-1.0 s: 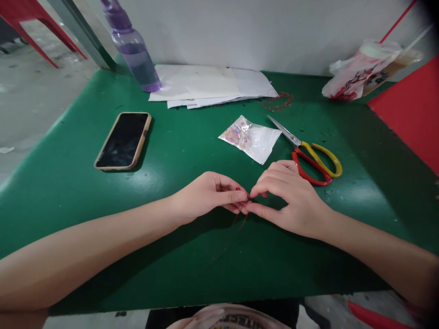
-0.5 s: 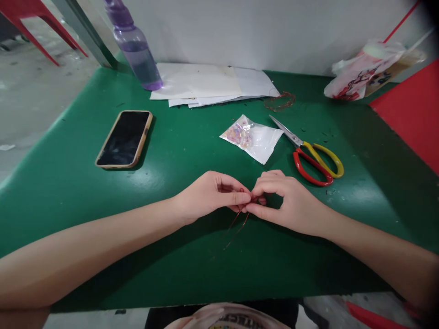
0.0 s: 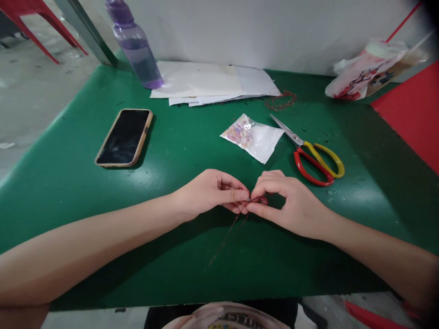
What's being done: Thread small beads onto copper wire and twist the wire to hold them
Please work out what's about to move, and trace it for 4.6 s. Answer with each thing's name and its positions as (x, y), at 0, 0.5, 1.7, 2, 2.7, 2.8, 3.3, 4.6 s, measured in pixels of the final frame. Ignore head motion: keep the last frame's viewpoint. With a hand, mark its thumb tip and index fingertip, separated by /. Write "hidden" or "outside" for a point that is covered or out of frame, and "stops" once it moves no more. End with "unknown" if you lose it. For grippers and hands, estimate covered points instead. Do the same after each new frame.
copper wire piece with small beads: (248, 199) (248, 197) (244, 190) (243, 189) (244, 189) (244, 189) (244, 187) (242, 182)
left hand: (251, 195)/(252, 200) (251, 194)/(251, 198) (248, 186)/(247, 188) (246, 182)/(245, 185) (246, 183)/(242, 183) (246, 183)/(241, 183) (244, 181)/(241, 182) (241, 177)/(236, 178)
right hand: (250, 209)/(255, 207) (249, 207)/(254, 204) (254, 194)/(248, 191) (254, 190)/(249, 183) (254, 190)/(256, 193) (254, 190)/(255, 194) (253, 192)/(252, 192) (253, 198)/(248, 191)

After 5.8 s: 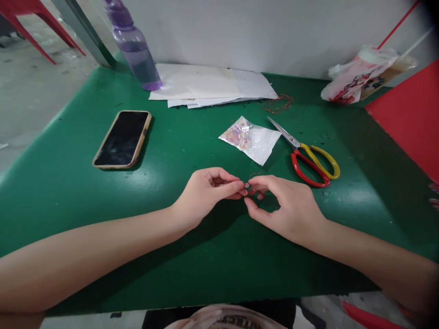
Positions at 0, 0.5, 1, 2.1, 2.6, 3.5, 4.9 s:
copper wire piece with small beads: (245, 186) (245, 187) (245, 190) (246, 192) (246, 194) (246, 196) (245, 198)
left hand: (245, 184)/(238, 185) (243, 175)/(248, 183) (249, 192)/(251, 195) (247, 193)/(245, 200) (246, 195)/(245, 202) (248, 195)/(244, 204) (247, 198)/(244, 207)
right hand: (251, 200)/(251, 187) (258, 196)/(253, 186) (251, 203)/(250, 189) (254, 203)/(250, 197) stops

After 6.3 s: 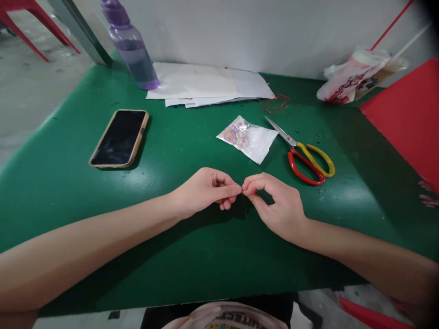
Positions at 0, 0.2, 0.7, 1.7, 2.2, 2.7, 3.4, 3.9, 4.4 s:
left hand: (244, 191)/(237, 200) (243, 183)/(241, 194) (244, 185)/(248, 191) (245, 181)/(245, 191) (246, 193)/(240, 199) (245, 194)/(238, 201) (239, 184)/(231, 193) (238, 183)/(228, 192) (245, 190)/(238, 197)
right hand: (250, 191)/(250, 195) (251, 189)/(251, 191) (257, 191)/(254, 196) (258, 190)/(255, 191) (252, 196)/(246, 195) (252, 195)/(247, 196) (267, 184)/(259, 188) (274, 176)/(263, 177) (253, 194)/(245, 186)

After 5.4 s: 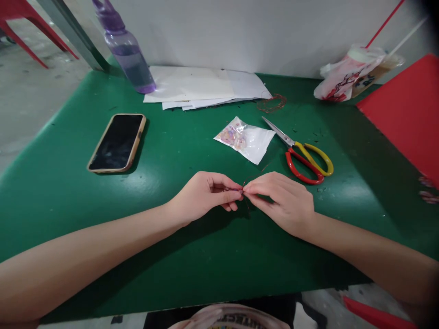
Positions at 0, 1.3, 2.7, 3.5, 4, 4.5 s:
left hand: (242, 196)/(242, 193) (243, 198)/(241, 196) (243, 201)/(246, 187) (239, 188)/(244, 184) (240, 188)/(244, 185) (240, 186)/(239, 182)
right hand: (252, 196)/(247, 195) (254, 193)/(248, 200) (256, 190)/(253, 197) (256, 188)/(252, 194) (247, 192)/(245, 185) (248, 189)/(248, 189)

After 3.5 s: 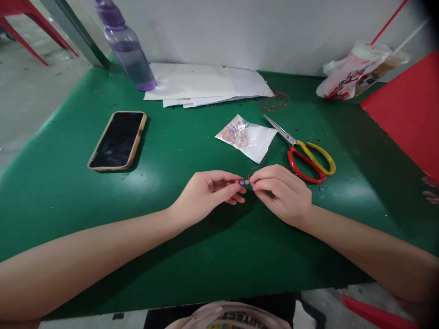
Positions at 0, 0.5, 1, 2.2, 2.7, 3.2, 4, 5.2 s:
copper wire piece with small beads: (243, 182) (245, 184) stops
left hand: (242, 186)/(247, 183) (243, 187)/(246, 184) (243, 185)/(242, 181) (243, 184)/(243, 180) (243, 184)/(242, 179) (246, 188)/(247, 188) (249, 195)/(249, 187) (246, 189)/(246, 187)
right hand: (258, 187)/(254, 193) (250, 191)/(247, 183) (251, 188)/(251, 187) (251, 188)/(251, 188) (251, 192)/(250, 186) (252, 192)/(253, 190) (255, 194)/(257, 185) (253, 191)/(247, 184)

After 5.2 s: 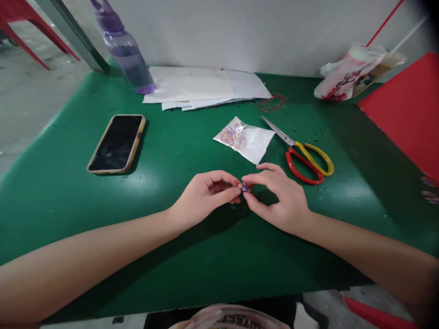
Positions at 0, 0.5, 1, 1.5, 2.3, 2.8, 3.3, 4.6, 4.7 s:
left hand: (242, 191)/(242, 189) (242, 189)/(242, 189) (242, 191)/(242, 189) (242, 192)/(242, 192) (243, 193)/(242, 188) (238, 183)/(235, 181) (238, 184)/(235, 181) (243, 195)/(244, 191) (243, 195)/(243, 192)
right hand: (249, 193)/(243, 186) (247, 192)/(241, 188) (247, 193)/(240, 189) (247, 193)/(241, 191) (247, 195)/(245, 190) (249, 193)/(248, 176) (251, 187)/(249, 185) (252, 192)/(252, 196) (253, 194)/(251, 198)

